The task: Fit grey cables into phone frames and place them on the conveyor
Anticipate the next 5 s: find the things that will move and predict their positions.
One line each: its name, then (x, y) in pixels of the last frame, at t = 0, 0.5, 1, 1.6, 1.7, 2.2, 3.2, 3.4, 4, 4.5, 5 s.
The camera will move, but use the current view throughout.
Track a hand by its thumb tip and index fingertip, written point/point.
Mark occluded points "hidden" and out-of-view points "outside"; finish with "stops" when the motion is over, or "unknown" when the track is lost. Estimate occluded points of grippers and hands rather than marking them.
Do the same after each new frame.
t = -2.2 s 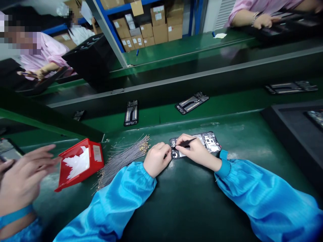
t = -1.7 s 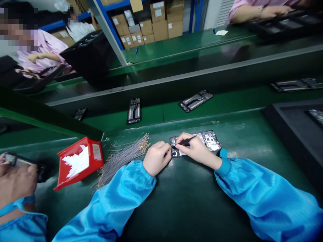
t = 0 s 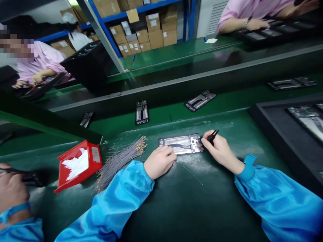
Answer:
black phone frame: (181, 145) (171, 150) stops
black tweezers: (211, 137) (209, 148) (208, 147) (208, 148) (208, 149) (206, 157) (195, 148) (195, 148) (192, 147) (193, 146) (190, 145)
thin grey cable: (185, 168) (186, 157) (185, 157) (185, 157) (185, 157) (185, 158) (183, 158) (183, 158) (182, 159) (180, 158) (179, 158)
left hand: (174, 158)/(174, 161) (183, 158)/(183, 160) (181, 159)/(181, 162) (181, 160)/(180, 162) (181, 160)/(181, 162) (181, 159)/(182, 160) (182, 160)/(189, 158) (183, 161)/(189, 159) (182, 161)/(187, 158) (177, 160)/(185, 159) (177, 160)/(184, 159)
right hand: (204, 139)/(205, 141) (199, 150)/(196, 150) (199, 150)/(197, 152) (198, 151)/(196, 152) (198, 152)/(196, 154) (196, 157)/(195, 158) (192, 153)/(184, 146) stops

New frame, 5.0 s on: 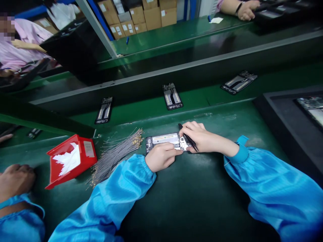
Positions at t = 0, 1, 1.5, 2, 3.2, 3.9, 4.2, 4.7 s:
black phone frame: (168, 144) (167, 144) (166, 144) (166, 144) (166, 146) (168, 100) stops
black phone frame: (172, 96) (172, 96) (172, 96) (172, 96) (172, 96) (198, 89) (201, 93) (184, 132)
black tweezers: (189, 138) (183, 137) (181, 138) (183, 141) (182, 139) (202, 97) (204, 102) (184, 149)
left hand: (175, 154)/(183, 153) (175, 154)/(180, 156) (175, 154)/(180, 156) (174, 149)/(175, 152) (175, 154)/(176, 157) (161, 153)/(164, 150) (147, 163)/(150, 159) (155, 149)/(156, 151)
right hand: (189, 147)/(182, 138) (183, 148)/(179, 137) (184, 147)/(178, 138) (182, 148)/(177, 139) (180, 144)/(176, 139) (195, 101)/(200, 93) (199, 103)/(205, 97) (179, 147)/(177, 145)

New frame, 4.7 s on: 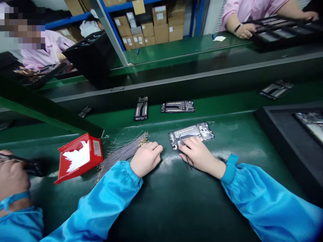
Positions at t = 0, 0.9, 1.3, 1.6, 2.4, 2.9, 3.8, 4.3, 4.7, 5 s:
black phone frame: (191, 136) (190, 143) (188, 143) (188, 143) (188, 142) (193, 144) (176, 146) (178, 144) stops
black tweezers: (187, 154) (183, 142) (184, 141) (183, 142) (184, 142) (178, 148) (210, 150) (208, 149) (210, 154) (210, 153)
thin grey cable: (161, 151) (169, 149) (170, 150) (170, 151) (170, 150) (169, 152) (185, 157) (186, 154) stops
left hand: (159, 153)/(160, 154) (170, 150)/(171, 151) (170, 149)/(170, 152) (170, 150)/(170, 152) (171, 150)/(171, 152) (170, 150)/(170, 151) (182, 160)/(180, 161) (182, 154)/(182, 156) stops
right hand: (183, 152)/(181, 150) (177, 144)/(176, 144) (177, 144)/(176, 144) (177, 145)/(176, 145) (177, 145)/(175, 146) (174, 150)/(172, 152) (200, 152)/(197, 151) (199, 153)/(197, 150) (197, 153)/(196, 151) (197, 154)/(199, 147)

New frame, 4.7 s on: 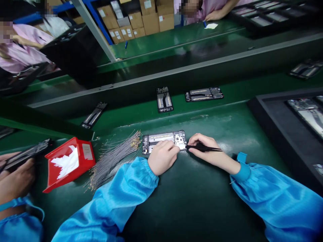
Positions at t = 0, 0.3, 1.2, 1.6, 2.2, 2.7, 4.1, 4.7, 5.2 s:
black tweezers: (204, 148) (204, 147) (201, 143) (200, 146) (189, 141) (188, 140) (182, 137) (181, 136) (179, 137)
thin grey cable: (180, 150) (180, 150) (180, 150) (180, 150) (177, 150) (178, 151) (174, 151) stops
left hand: (176, 151)/(177, 152) (177, 151)/(177, 152) (177, 151)/(177, 152) (177, 150)/(177, 152) (176, 146)/(179, 146) (176, 154)/(182, 151) (171, 152)/(178, 151) (170, 152)/(177, 152) (169, 150)/(175, 151)
right hand: (191, 149)/(190, 146) (191, 149)/(193, 142) (191, 148)/(189, 146) (191, 149)/(188, 148) (185, 147)/(178, 142) (185, 146)/(178, 141) (184, 145)/(176, 138) (178, 147)/(176, 137) (175, 148)/(173, 138)

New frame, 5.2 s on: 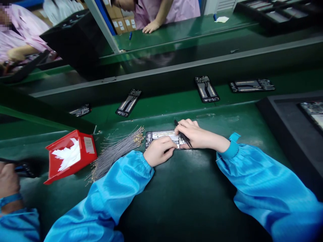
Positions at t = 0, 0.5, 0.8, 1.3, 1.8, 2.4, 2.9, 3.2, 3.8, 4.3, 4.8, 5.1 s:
black phone frame: (168, 140) (167, 140) (168, 141) (168, 141) (176, 102) stops
black phone frame: (207, 89) (207, 89) (207, 89) (207, 89) (221, 87) (215, 87) (207, 115) (197, 144) stops
black tweezers: (183, 135) (180, 136) (180, 136) (184, 138) (205, 117) (227, 95) (207, 140) (188, 152) (186, 135) (186, 136) (184, 146) (206, 133)
thin grey cable: hidden hidden hidden hidden hidden hidden (166, 139) (169, 142) (172, 143) (172, 143) (172, 145) (169, 145)
left hand: (173, 148)/(178, 149) (173, 146)/(175, 149) (173, 150)/(175, 152) (171, 146)/(173, 148) (157, 141)/(159, 138) (145, 139)/(147, 141) (163, 142)/(165, 143) (165, 143)/(169, 144) (170, 142)/(170, 145) (170, 143)/(170, 147) (171, 144)/(171, 148) (167, 143)/(168, 144)
right hand: (179, 146)/(177, 136) (177, 143)/(176, 136) (179, 144)/(175, 137) (182, 149)/(179, 139) (205, 99)/(207, 94) (219, 99)/(222, 94) (199, 138)/(201, 132) (183, 150)/(178, 150) (178, 139)/(176, 138) (177, 140)/(177, 139) (176, 147)/(174, 148) (197, 135)/(195, 136)

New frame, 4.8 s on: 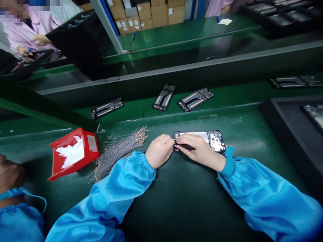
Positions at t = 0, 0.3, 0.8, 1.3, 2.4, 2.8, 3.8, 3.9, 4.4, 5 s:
black phone frame: (199, 142) (199, 143) (179, 144) (179, 143) (180, 142) (179, 143) (180, 143) (180, 143) (180, 143) (177, 142)
black tweezers: (186, 146) (208, 134) (215, 143) (217, 151) (216, 155) (213, 157) (201, 145) (200, 145) (196, 142) (194, 140)
thin grey cable: (174, 145) (170, 145) (186, 161) (191, 155) (191, 154) (190, 155) (188, 154) (188, 154) (186, 153) (183, 154)
left hand: (173, 144)/(173, 148) (169, 143)/(170, 144) (180, 157)/(176, 158) (188, 155)/(186, 155) (188, 155)/(187, 156) (186, 153)/(187, 155) (186, 157)/(193, 156) (185, 157)/(193, 156) (184, 155)/(189, 155) (181, 153)/(187, 154)
right hand: (178, 147)/(176, 148) (199, 135)/(197, 137) (205, 145)/(203, 144) (204, 152)/(201, 151) (203, 156)/(200, 156) (202, 158)/(199, 158) (198, 150)/(191, 142) (197, 150)/(190, 142) (197, 150)/(189, 141) (194, 151)/(188, 140)

